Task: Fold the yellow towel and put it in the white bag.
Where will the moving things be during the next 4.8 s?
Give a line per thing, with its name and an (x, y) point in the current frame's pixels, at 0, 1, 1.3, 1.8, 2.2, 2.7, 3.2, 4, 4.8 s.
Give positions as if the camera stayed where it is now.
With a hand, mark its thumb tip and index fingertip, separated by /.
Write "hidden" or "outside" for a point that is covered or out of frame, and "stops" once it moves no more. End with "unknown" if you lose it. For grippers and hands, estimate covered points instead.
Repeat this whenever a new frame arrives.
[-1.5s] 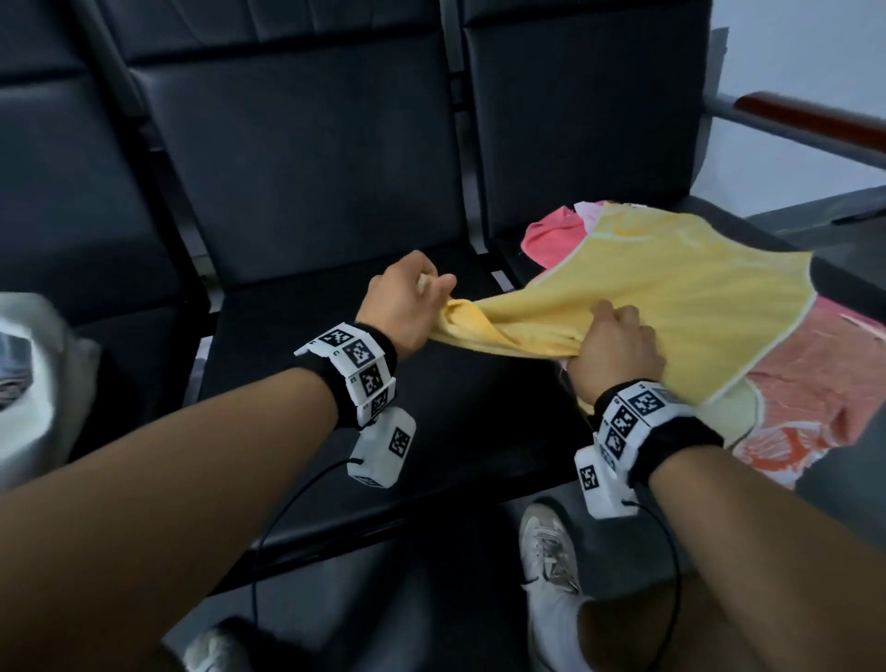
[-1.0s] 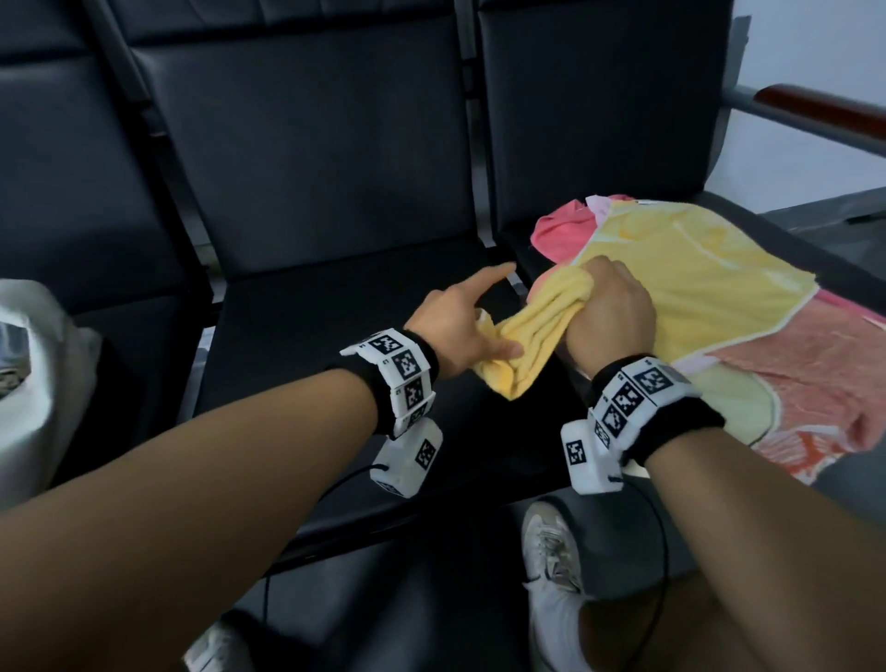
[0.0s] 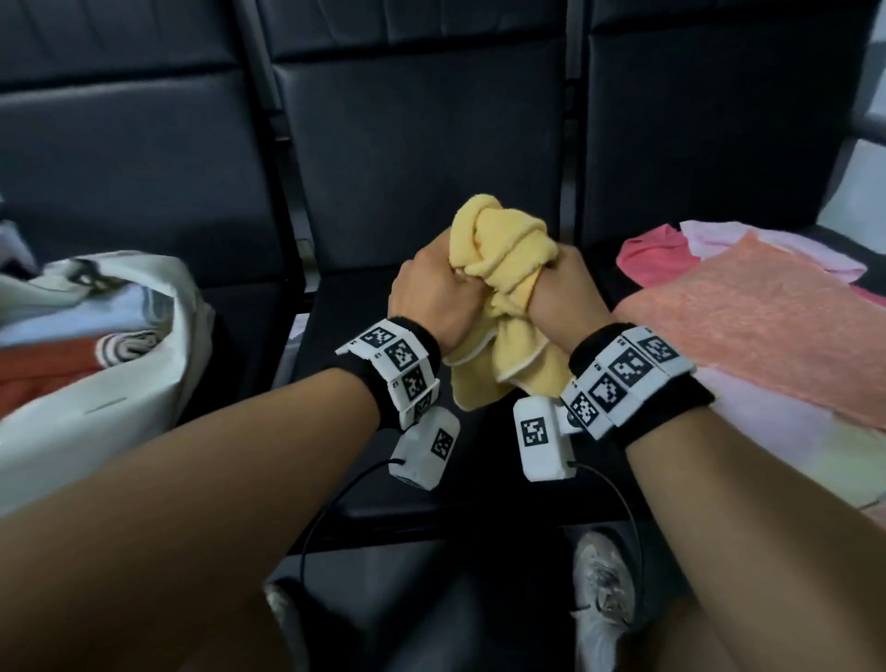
yellow towel: (504, 298) (365, 331) (392, 411) (381, 415) (383, 413) (406, 420) (406, 431) (402, 433) (413, 435)
left hand: (488, 258)/(484, 262) (400, 168)/(337, 94) (352, 158)/(320, 98) (166, 121)/(162, 145) (248, 170)/(248, 204) (367, 263)/(358, 292) (381, 282)/(377, 305) (385, 346)/(406, 350) (337, 284)/(335, 275)
right hand: (497, 256)/(494, 265) (370, 0)/(373, 88) (449, 46)/(452, 91) (512, 206)/(501, 233) (464, 187)/(481, 191) (439, 251)/(436, 264) (409, 266)/(424, 281) (438, 246)/(436, 261) (470, 266)/(469, 267)

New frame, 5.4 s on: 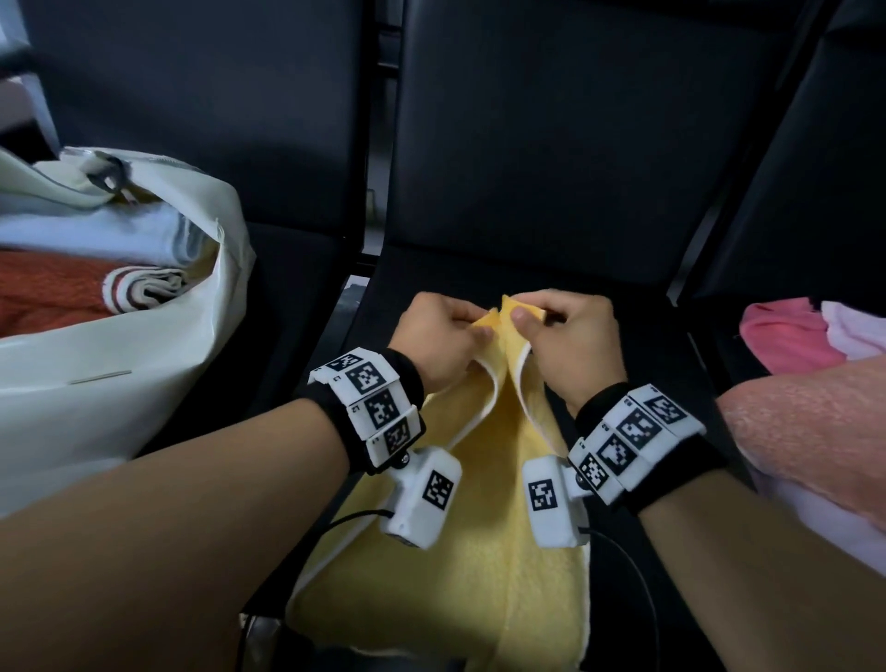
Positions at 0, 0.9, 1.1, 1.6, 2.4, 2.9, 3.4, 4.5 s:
yellow towel: (482, 527) (486, 536) (484, 538) (485, 535) (475, 512) (491, 497) (506, 491) outside
left hand: (487, 330)/(494, 326) (494, 330)/(490, 324) (493, 329)/(487, 324) (477, 315)/(495, 303) (467, 303)/(452, 306) (492, 273)/(462, 299) (485, 257)/(474, 262) unknown
right hand: (517, 308)/(509, 296) (504, 325)/(515, 303) (497, 327)/(507, 303) (498, 323)/(509, 298) (551, 275)/(546, 272) (606, 266)/(605, 261) (641, 264)/(642, 258) unknown

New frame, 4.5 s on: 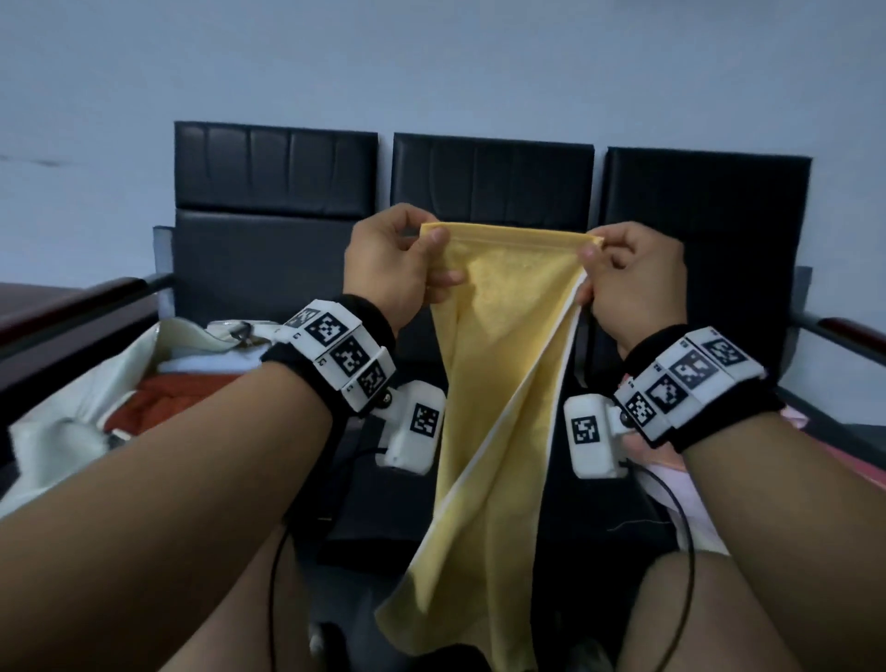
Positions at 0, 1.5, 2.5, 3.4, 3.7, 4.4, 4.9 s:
yellow towel: (493, 450) (500, 410) (489, 337) (474, 323) (475, 344) (480, 419) (478, 416)
left hand: (439, 229)/(441, 236) (435, 35)/(410, 18) (437, 75)/(442, 89) (447, 189)/(449, 196) (443, 223)/(447, 228) (446, 346)/(446, 350) (514, 421)/(502, 400)
right hand: (586, 245)/(583, 243) (675, 33)/(656, 43) (603, 86)/(594, 91) (527, 194)/(520, 193) (520, 224)/(513, 223) (530, 349)/(527, 348) (506, 404)/(503, 398)

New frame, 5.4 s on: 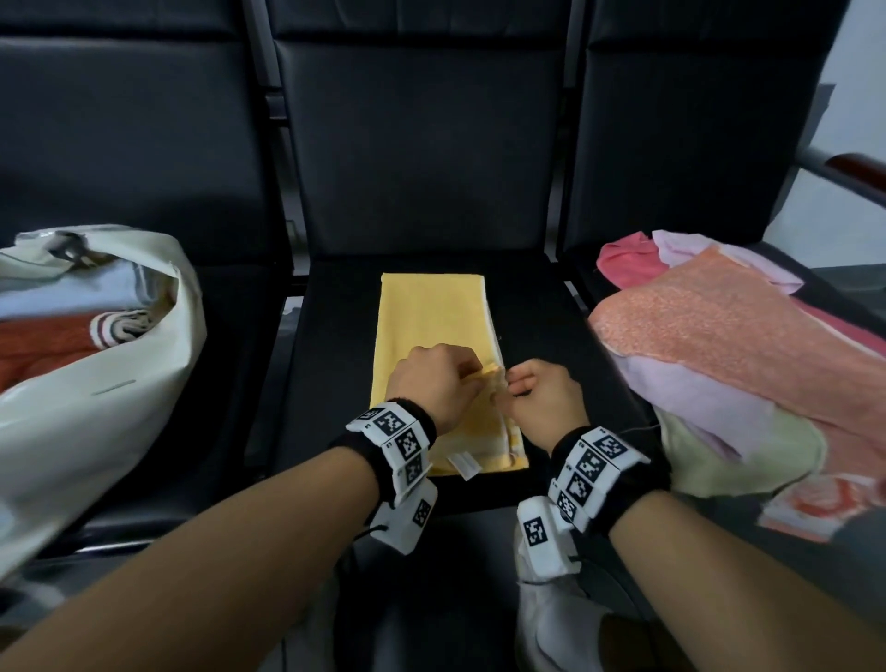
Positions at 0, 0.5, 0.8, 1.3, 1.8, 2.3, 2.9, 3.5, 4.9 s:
yellow towel: (436, 339) (437, 355) (439, 363) (448, 378) (450, 381) (458, 392) (460, 413) (456, 419) (460, 405)
left hand: (481, 375)/(480, 376) (482, 391)/(484, 388) (488, 404)/(491, 402) (495, 408)/(487, 409) (517, 420)/(511, 420) (477, 472)/(466, 434) (428, 482)/(439, 478) (401, 501)/(424, 473) (407, 418)/(400, 424)
right hand: (494, 393)/(504, 382) (491, 448)/(516, 453) (515, 433)/(527, 451) (511, 436)/(543, 460) (526, 447)/(543, 467) (515, 469)/(520, 430) (535, 471)/(529, 467) (521, 513)/(523, 482) (534, 413)/(540, 414)

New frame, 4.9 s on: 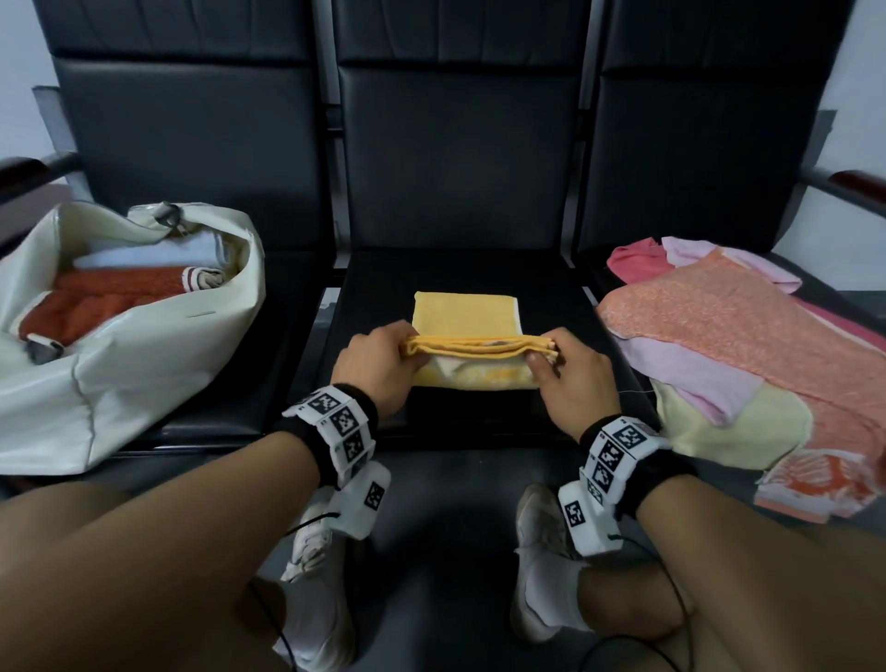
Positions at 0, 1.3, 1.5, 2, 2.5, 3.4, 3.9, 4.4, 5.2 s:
yellow towel: (471, 342) (467, 340) (467, 336) (469, 337) (466, 340) (467, 325) (466, 327) (465, 321) (466, 315)
left hand: (426, 350)/(420, 355) (434, 289)/(430, 302) (433, 283)/(429, 296) (430, 285)/(427, 299) (431, 294)/(428, 299) (465, 343)/(461, 327) (447, 371)/(460, 332) (438, 366)/(447, 330) (448, 325)/(442, 316)
right hand: (532, 353)/(538, 354) (505, 306)/(519, 317) (506, 301)/(515, 309) (508, 300)/(519, 315) (505, 304)/(520, 321) (467, 340)/(475, 327) (487, 368)/(469, 342) (498, 353)/(473, 341) (488, 337)/(489, 317)

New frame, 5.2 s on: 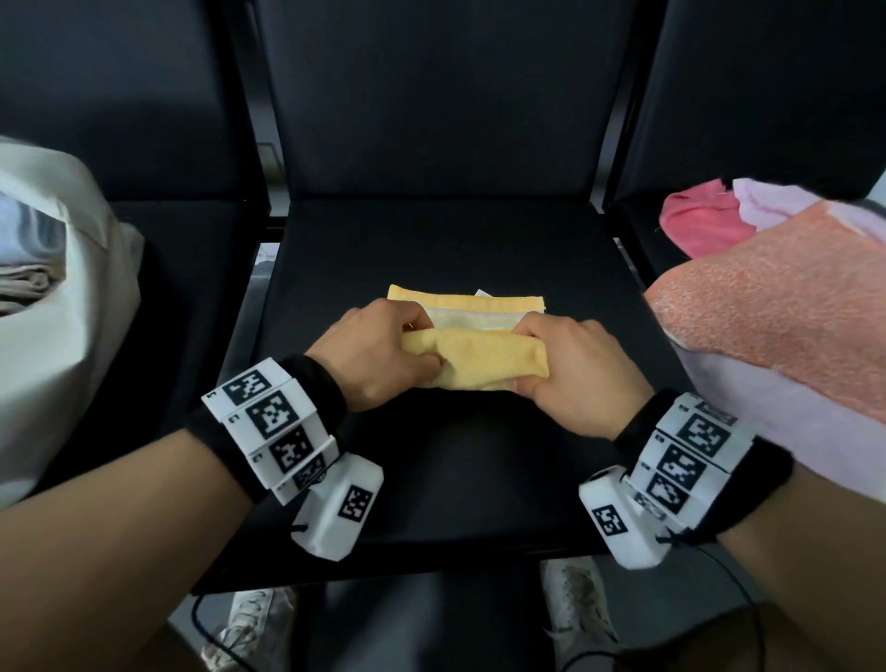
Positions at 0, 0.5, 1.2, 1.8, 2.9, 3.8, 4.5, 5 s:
yellow towel: (471, 342) (472, 342) (470, 344) (469, 365) (473, 368) (466, 369) (456, 378) (426, 373)
left hand: (443, 365)/(433, 348) (432, 349)/(420, 340) (422, 315)/(407, 326) (415, 327)/(390, 308) (433, 336)/(440, 291) (425, 401)/(445, 317) (419, 393)/(426, 354) (381, 376)/(398, 345)
right hand: (506, 379)/(506, 341) (540, 387)/(520, 333) (521, 337)/(537, 323) (529, 341)/(547, 330) (532, 319)/(543, 308) (475, 415)/(490, 322) (468, 409)/(472, 369) (425, 408)/(439, 354)

